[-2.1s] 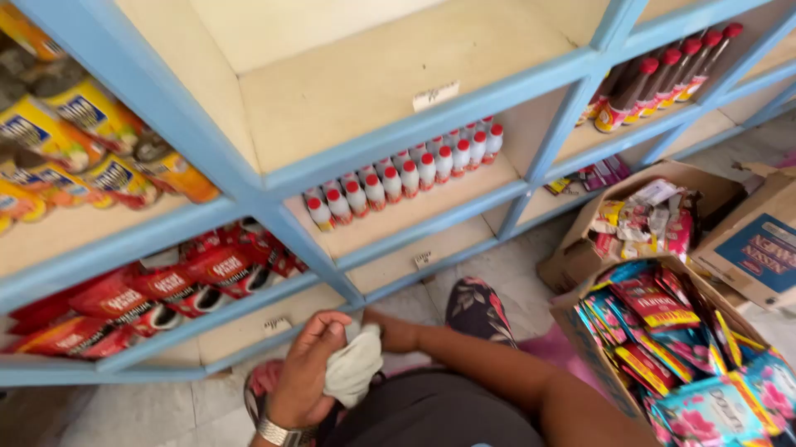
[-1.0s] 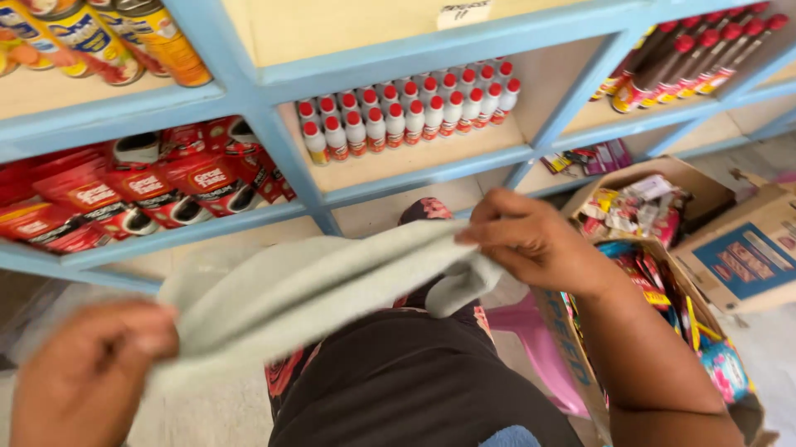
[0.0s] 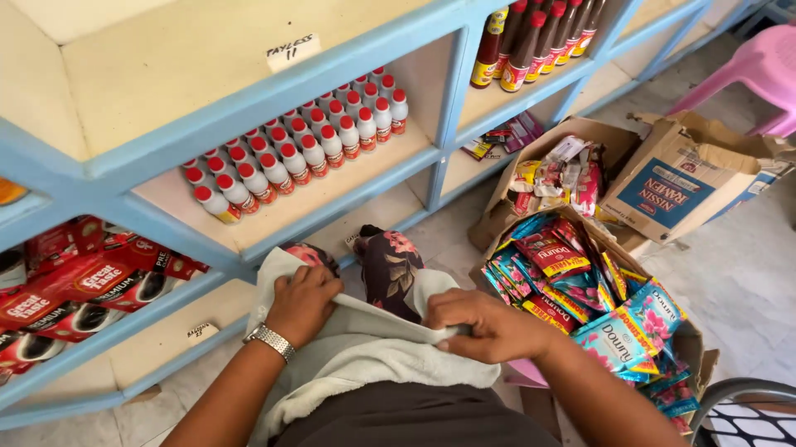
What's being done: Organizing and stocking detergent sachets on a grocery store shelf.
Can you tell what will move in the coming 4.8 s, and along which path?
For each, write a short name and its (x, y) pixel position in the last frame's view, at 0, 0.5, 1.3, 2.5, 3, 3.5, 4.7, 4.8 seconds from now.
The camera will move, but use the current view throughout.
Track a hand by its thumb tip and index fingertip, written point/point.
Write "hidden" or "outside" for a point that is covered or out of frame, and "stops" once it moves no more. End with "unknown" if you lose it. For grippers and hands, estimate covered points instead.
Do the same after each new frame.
pale green towel: (367, 341) (320, 217) (353, 276) stops
blue Downy sachet: (616, 341) (616, 341) (616, 341) (616, 341) (605, 291) outside (223, 194) (223, 188)
left hand: (329, 306)/(338, 292) (103, 296)/(98, 288) (259, 413)/(258, 397) (351, 322)/(362, 310) unknown
right hand: (443, 343)/(436, 336) (541, 134)/(522, 115) (563, 267)/(559, 253) (634, 365)/(659, 348) (669, 351)/(678, 337) (579, 203)/(579, 182) (345, 243)/(328, 230) (337, 240)/(322, 226)

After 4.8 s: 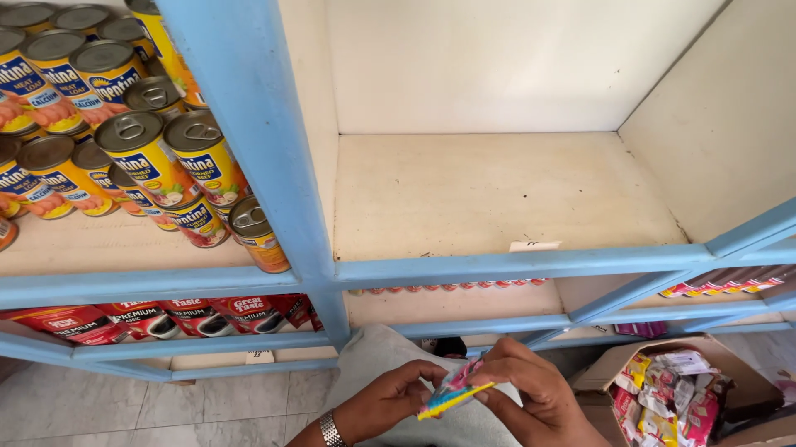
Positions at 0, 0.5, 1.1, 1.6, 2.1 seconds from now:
blue Downy sachet: (455, 389) (451, 378) (444, 383) (459, 379) (439, 375)
left hand: (429, 399)/(444, 380) (422, 414)/(441, 391) (413, 404)/(428, 387) (419, 405)/(427, 409) (408, 391)/(411, 391)
right hand: (478, 398)/(471, 382) (469, 355)/(469, 339) (469, 360)/(481, 333) (471, 390)/(470, 360) (451, 388)/(451, 375)

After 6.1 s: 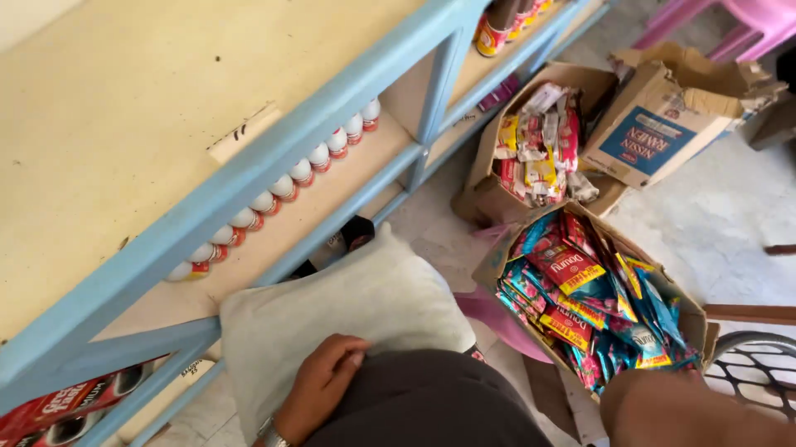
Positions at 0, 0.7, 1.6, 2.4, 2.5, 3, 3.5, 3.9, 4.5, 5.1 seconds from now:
blue Downy sachet: hidden hidden (434, 302) (311, 354) (313, 344) (301, 360) (254, 405) (279, 380) (280, 372) (228, 378)
left hand: (355, 363)/(361, 351) (340, 356)/(349, 342) (349, 358)/(353, 335) (318, 374)/(315, 333) (318, 366)/(317, 327) (291, 376)/(290, 341) (250, 426)/(240, 404) (242, 416)/(240, 398) (245, 395)/(242, 383) (254, 416)/(229, 384)

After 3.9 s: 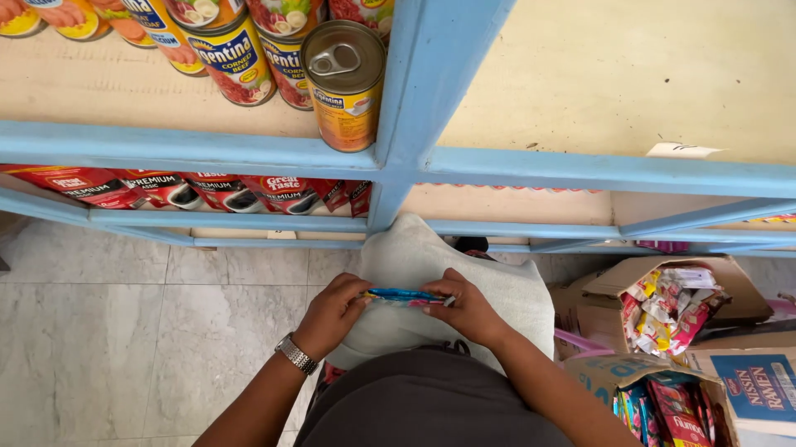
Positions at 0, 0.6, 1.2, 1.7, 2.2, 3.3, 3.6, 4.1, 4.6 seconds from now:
blue Downy sachet: (408, 297) (406, 290) (388, 266) (378, 285) (393, 287) (527, 1) (477, 2) outside outside
left hand: (368, 300)/(373, 286) (370, 286)/(371, 276) (383, 308)/(377, 270) (365, 314)/(370, 289) (372, 298)/(376, 277) (483, 104)/(507, 48) (508, 151)/(534, 120) (504, 159)/(519, 141) (511, 159)/(523, 144)
right hand: (425, 311)/(419, 293) (427, 304)/(429, 308) (393, 334)/(385, 306) (404, 282)/(394, 263) (437, 266)/(434, 270) (495, 25)/(510, 10) (481, 4)/outside outside outside

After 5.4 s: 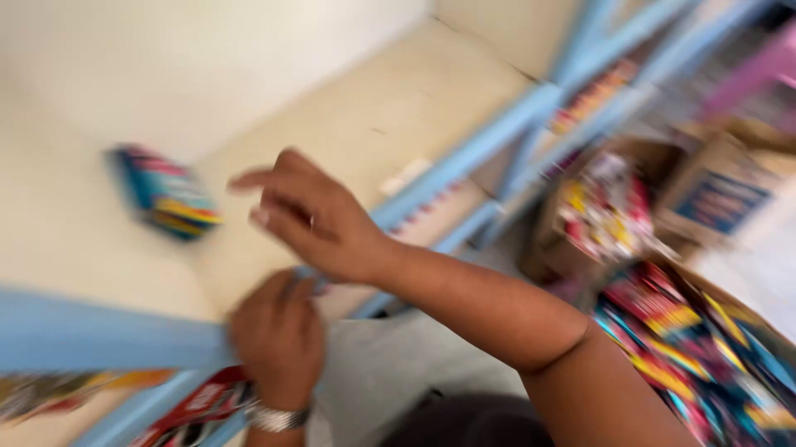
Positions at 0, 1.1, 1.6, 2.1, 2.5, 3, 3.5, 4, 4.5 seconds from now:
blue Downy sachet: hidden (731, 356) (754, 342) outside (465, 353) (375, 416) (302, 310) (248, 220) (219, 227)
left hand: (308, 304)/(305, 281) (420, 392)/(430, 377) (408, 411)/(413, 399) (410, 405)/(417, 391) (413, 412)/(417, 396) (369, 432)/(366, 415) (292, 367)/(290, 357) (264, 266)/(238, 243) (238, 256)/(230, 234)
right hand: (263, 214)/(245, 190) (736, 365)/(740, 364) unknown

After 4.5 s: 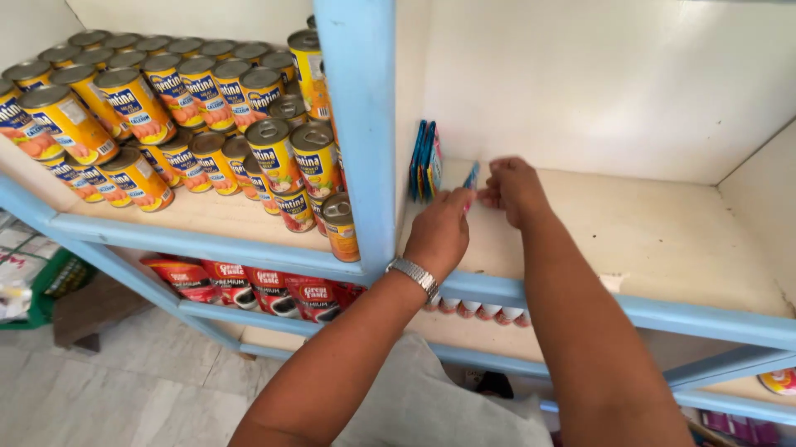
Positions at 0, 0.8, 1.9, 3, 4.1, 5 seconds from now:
blue Downy sachet: (470, 186) (447, 150) (456, 166) stops
blue Downy sachet: hidden hidden hidden hidden outside (634, 418)
left hand: (462, 212)/(472, 195) (470, 213)/(478, 175) (501, 254)/(503, 238) (506, 262)/(513, 249) (486, 245)/(488, 237) (489, 279)/(502, 264)
right hand: (494, 168)/(492, 164) (456, 190)/(455, 158) (456, 186)/(455, 152) (518, 191)/(511, 179) outside outside

